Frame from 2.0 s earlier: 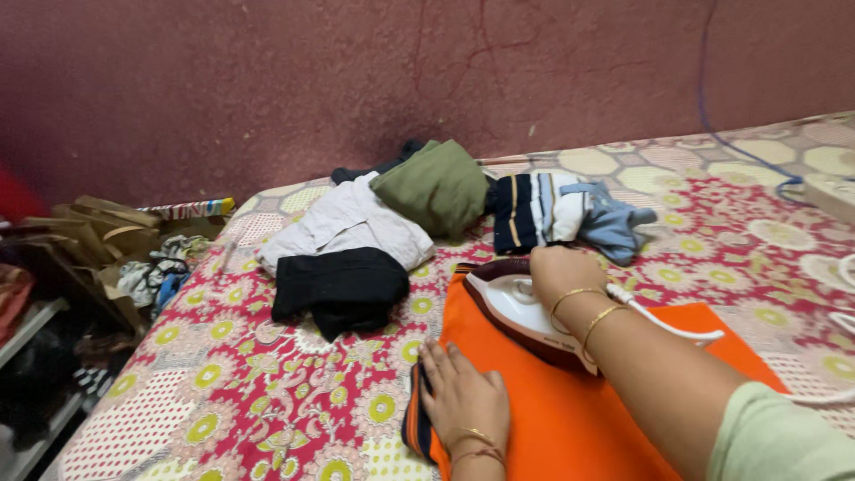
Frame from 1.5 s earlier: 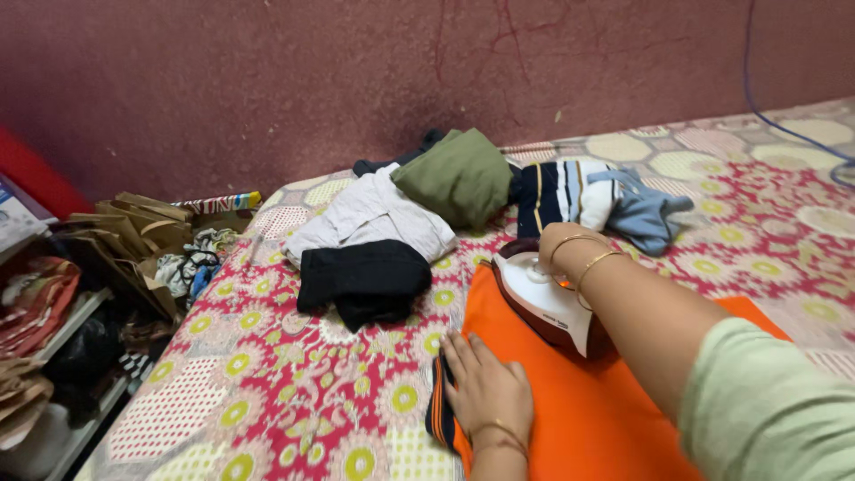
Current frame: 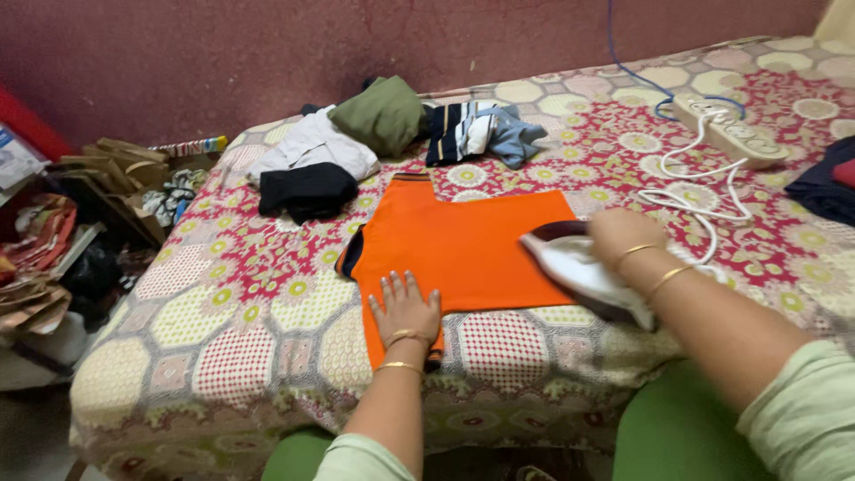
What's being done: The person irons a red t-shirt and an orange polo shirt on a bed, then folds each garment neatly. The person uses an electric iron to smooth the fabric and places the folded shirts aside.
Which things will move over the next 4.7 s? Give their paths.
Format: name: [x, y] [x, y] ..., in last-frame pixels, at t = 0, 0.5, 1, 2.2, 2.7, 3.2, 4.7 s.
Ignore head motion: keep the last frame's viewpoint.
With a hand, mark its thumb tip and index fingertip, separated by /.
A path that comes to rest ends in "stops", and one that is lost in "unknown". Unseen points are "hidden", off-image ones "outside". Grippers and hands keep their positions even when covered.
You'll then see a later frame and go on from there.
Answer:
white and maroon electric iron: [588, 270] [738, 242] [715, 244] stops
orange polo shirt: [468, 254] [468, 254] [468, 258] [484, 252] [494, 275] [504, 294] [506, 299]
left hand: [434, 292]/[404, 271] [435, 296]/[403, 274] [383, 319]/[368, 322] [378, 275]/[371, 275] [374, 309]/[359, 315] [466, 310]/[436, 270] [367, 324]/[368, 307]
right hand: [603, 241]/[605, 238] [649, 247]/[654, 241] [587, 279]/[581, 275] [590, 259]/[591, 235] [622, 290]/[623, 284] [552, 307]/[566, 276] [426, 336]/[408, 308]

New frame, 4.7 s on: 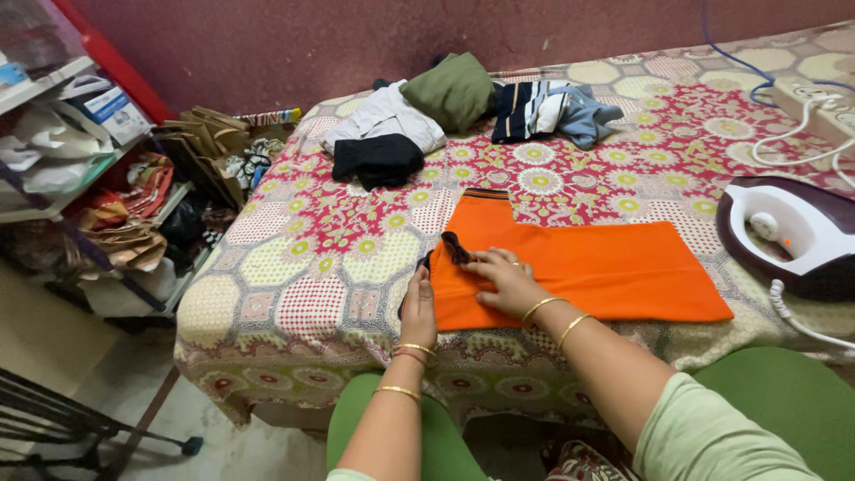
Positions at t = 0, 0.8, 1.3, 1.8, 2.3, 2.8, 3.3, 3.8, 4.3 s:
orange polo shirt: [561, 271] [553, 269] [544, 273] [546, 273] [557, 285] [553, 288] [550, 286] [520, 276] [460, 274]
left hand: [424, 283]/[424, 269] [488, 281]/[461, 265] [478, 226]/[439, 211] [456, 203]/[444, 205] [443, 260]/[433, 230] [484, 255]/[471, 241] [498, 279]/[474, 253] [452, 228]/[487, 237] [423, 258]/[401, 238]
right hand: [479, 299]/[463, 272] [590, 274]/[613, 241] [627, 237]/[633, 216] [642, 224]/[639, 217] [681, 271]/[678, 264] [614, 277]/[623, 251] [660, 272]/[700, 261] [524, 232]/[530, 224] [512, 303]/[511, 237]

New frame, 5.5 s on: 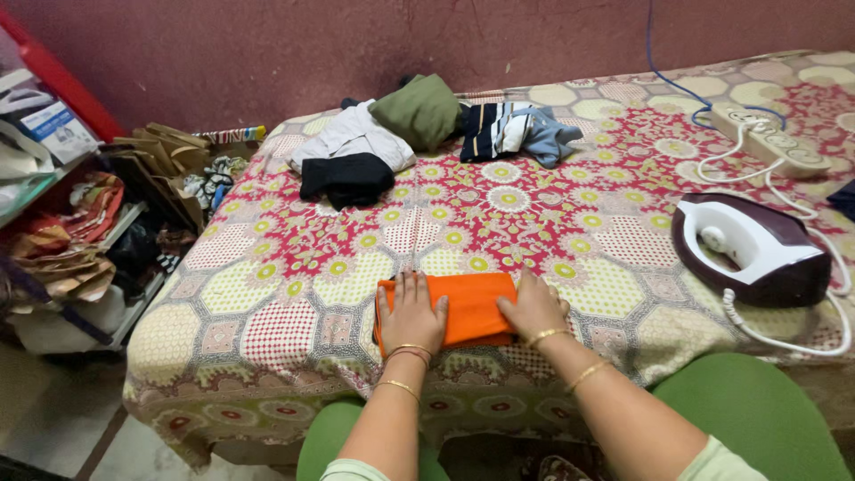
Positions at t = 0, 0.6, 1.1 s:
orange polo shirt: [457, 310] [649, 271] outside
left hand: [443, 297]/[416, 270] [569, 256]/[548, 239] [643, 286]/[616, 250]
right hand: [502, 305]/[528, 277] [677, 230]/[658, 211] outside

